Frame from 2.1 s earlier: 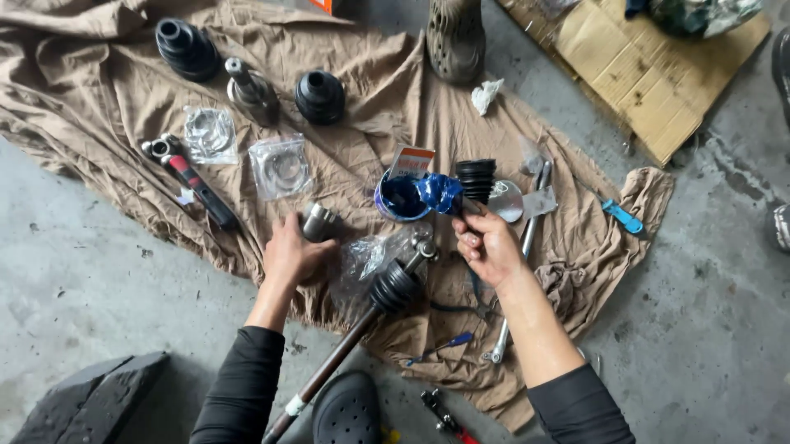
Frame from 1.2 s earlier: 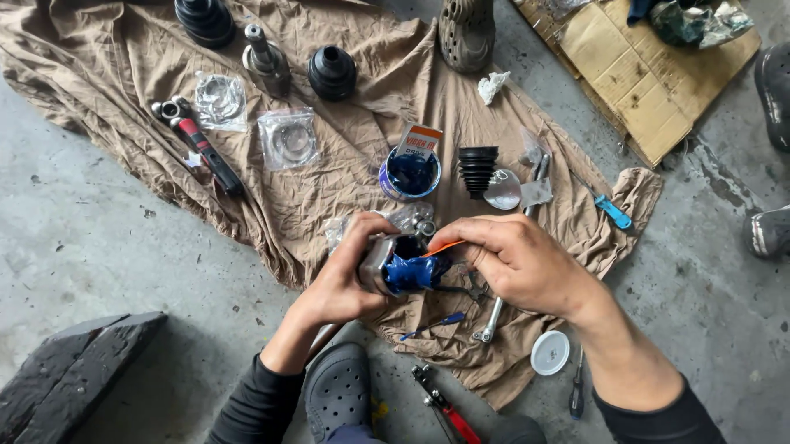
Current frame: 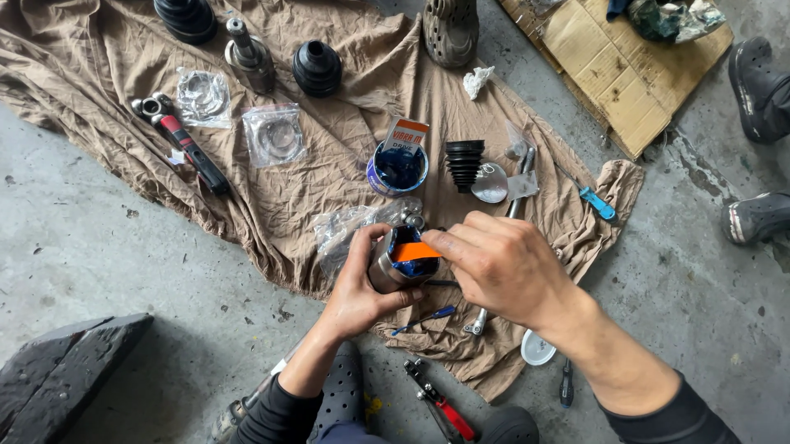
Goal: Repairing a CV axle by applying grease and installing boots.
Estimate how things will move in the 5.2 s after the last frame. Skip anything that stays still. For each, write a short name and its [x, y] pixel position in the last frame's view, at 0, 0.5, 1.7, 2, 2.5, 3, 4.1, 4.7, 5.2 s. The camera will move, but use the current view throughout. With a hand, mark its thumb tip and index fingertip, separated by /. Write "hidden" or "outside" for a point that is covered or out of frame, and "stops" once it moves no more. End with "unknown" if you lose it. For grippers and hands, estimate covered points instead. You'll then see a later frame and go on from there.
metal CV joint housing: [400, 259] [406, 263] [413, 268] [422, 267] [425, 264] [422, 269] [407, 261] [419, 266] [422, 276]
orange and white grease spreader card: [417, 252] [432, 254] [462, 268] [460, 257] [460, 254] [465, 258] [429, 264] [489, 293] [490, 281]
left hand: [422, 294]/[392, 230] [430, 301]/[400, 231] [442, 301]/[402, 240] [450, 305]/[413, 237] [452, 301]/[417, 236] [445, 306]/[409, 241] [444, 286]/[393, 233] [443, 292]/[392, 238] [440, 298]/[396, 245]
right hand: [454, 252]/[430, 234] [489, 272]/[452, 239] [495, 279]/[491, 265] [496, 254]/[489, 238] [514, 265]/[488, 244] [517, 264]/[502, 251] [467, 306]/[454, 280] [532, 321]/[517, 305] [549, 312]/[528, 275]

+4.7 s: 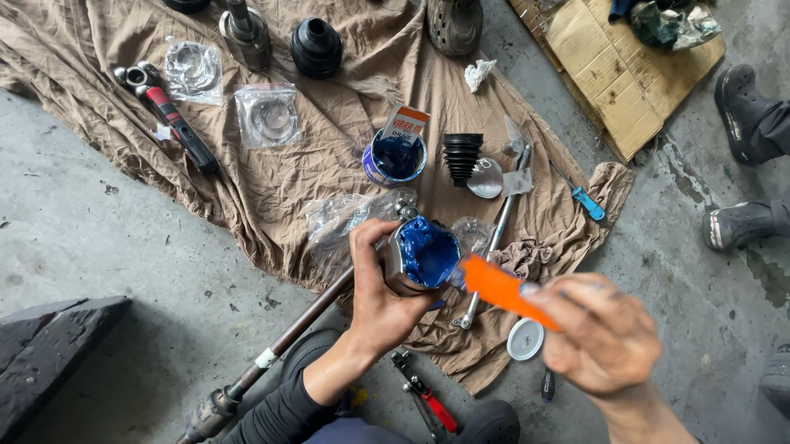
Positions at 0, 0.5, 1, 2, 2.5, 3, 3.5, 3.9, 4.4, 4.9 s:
metal CV joint housing: [420, 255] [423, 265] [424, 276] [407, 272] [384, 280] [379, 311] [441, 289] [460, 283] [508, 247] [525, 259]
orange and white grease spreader card: [499, 287] [501, 274] [457, 277] [481, 245] [470, 232] [463, 213] [476, 209] stops
CV axle shaft with rubber boots: [304, 321] [304, 321] [304, 321] [304, 321] [304, 321] [304, 321] [304, 321] [304, 321] [365, 294] [376, 356]
left hand: [443, 283]/[394, 225] [438, 288]/[398, 233] [436, 294]/[403, 240] [435, 294]/[386, 238] [405, 298]/[371, 248] [398, 340]/[374, 275] [480, 321]/[443, 257] [442, 309]/[417, 238] [369, 288]/[354, 301] [395, 352]/[369, 349]
right hand: [536, 317]/[523, 300] [556, 308]/[539, 271] [505, 292]/[484, 263] [521, 245]/[504, 226] [489, 243]/[479, 234] [487, 203]/[478, 199] [451, 322]/[430, 260] [454, 324]/[453, 265] [497, 269]/[512, 226] [522, 272]/[533, 227]

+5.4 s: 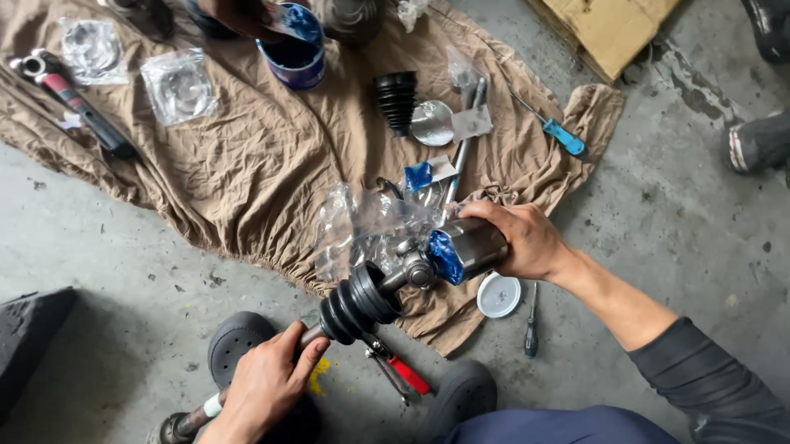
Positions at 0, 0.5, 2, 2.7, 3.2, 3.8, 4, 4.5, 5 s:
metal CV joint housing: [468, 249] [464, 252] [459, 274] [459, 281] [462, 280] [459, 283] [458, 283] [454, 284] [463, 286]
CV axle shaft with rubber boots: [291, 345] [297, 349] [245, 390] [243, 392] [244, 390] [241, 388] [239, 389] [243, 389] [210, 414]
left hand: [322, 343]/[300, 345] [331, 344]/[306, 351] [349, 349]/[323, 357] [354, 351]/[328, 356] [353, 352]/[328, 357] [352, 352]/[328, 357] [351, 352]/[328, 355] [355, 352]/[334, 355] [314, 347]/[314, 344]
right hand: [468, 261]/[464, 210] [476, 270]/[457, 217] [486, 271]/[440, 243] [488, 279]/[441, 252] [492, 285]/[444, 259] [492, 279]/[439, 256] [480, 291]/[435, 259] [482, 286]/[436, 262] [479, 291]/[436, 268]

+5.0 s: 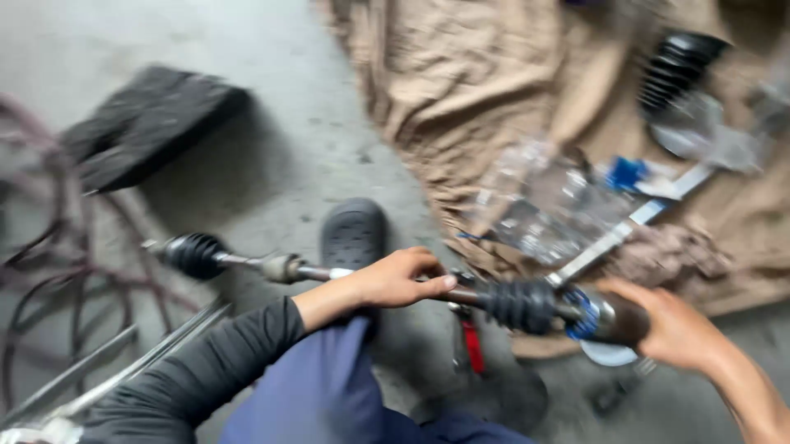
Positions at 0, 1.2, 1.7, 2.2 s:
metal CV joint housing: [607, 317] [543, 287] [445, 197] [494, 244]
CV axle shaft with rubber boots: [358, 279] hidden [212, 225] [291, 218]
right hand: [621, 334]/[589, 281] [523, 289]/[550, 251] [415, 205]/[441, 165] [466, 209]/[459, 138]

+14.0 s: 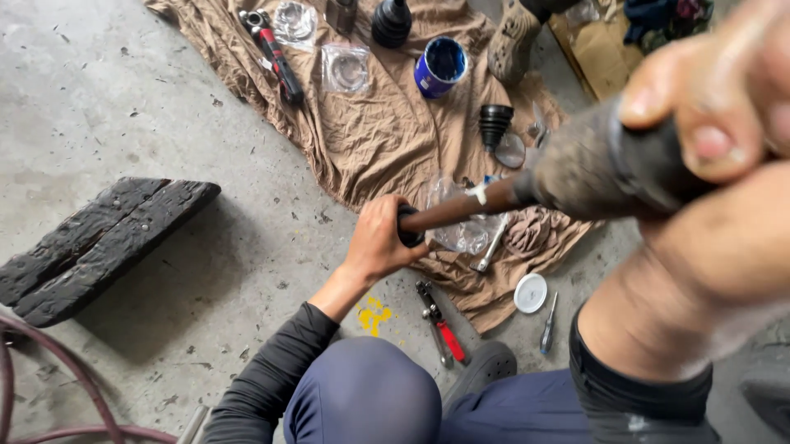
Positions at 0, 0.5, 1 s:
left hand: [423, 240]/[407, 203] [449, 263]/[426, 196] [440, 223]/[435, 211]

